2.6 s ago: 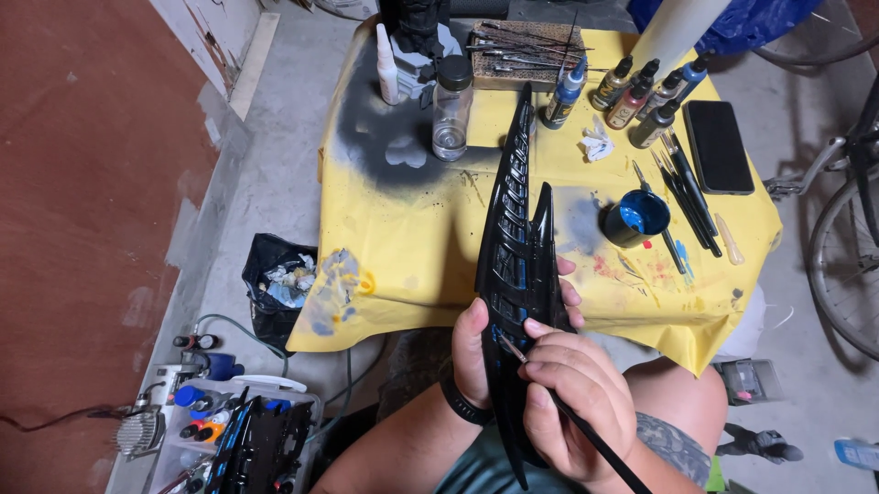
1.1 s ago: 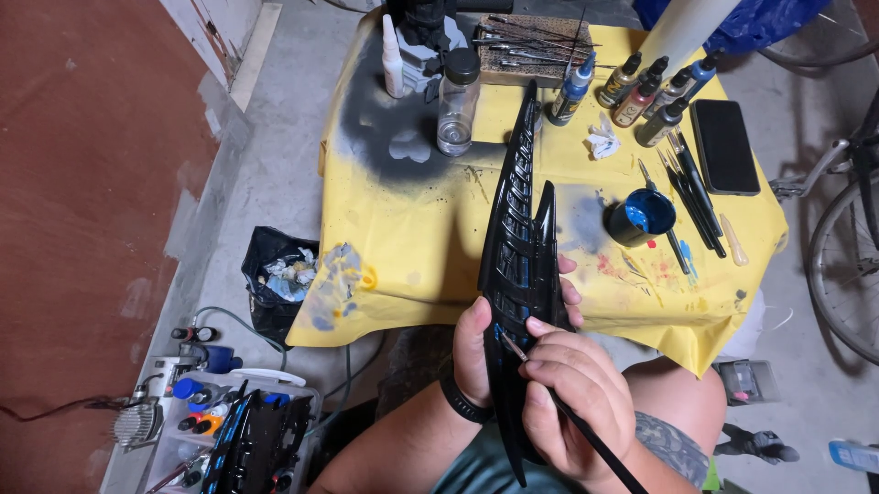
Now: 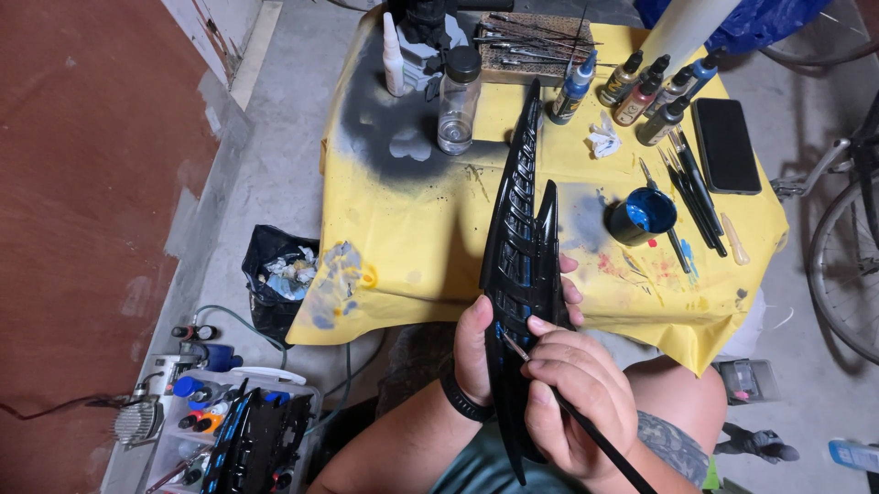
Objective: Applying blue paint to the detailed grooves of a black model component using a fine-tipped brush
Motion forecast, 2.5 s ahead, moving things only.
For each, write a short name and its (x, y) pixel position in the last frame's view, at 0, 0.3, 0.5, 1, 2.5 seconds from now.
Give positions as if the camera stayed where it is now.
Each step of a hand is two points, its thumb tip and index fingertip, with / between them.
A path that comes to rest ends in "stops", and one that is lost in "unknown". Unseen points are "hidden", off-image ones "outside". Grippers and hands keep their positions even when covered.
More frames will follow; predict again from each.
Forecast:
fine-tipped black paintbrush: (575, 413) (579, 415) (583, 415) (592, 416) (677, 418)
left hand: (483, 302)/(567, 267) (484, 303)/(569, 267) (485, 302)/(569, 267) (485, 302)/(570, 269) (474, 286)/(573, 266)
right hand: (539, 392)/(535, 369) (539, 393)/(535, 371) (541, 395)/(537, 372) (546, 391)/(539, 373) (637, 402)/(617, 387)

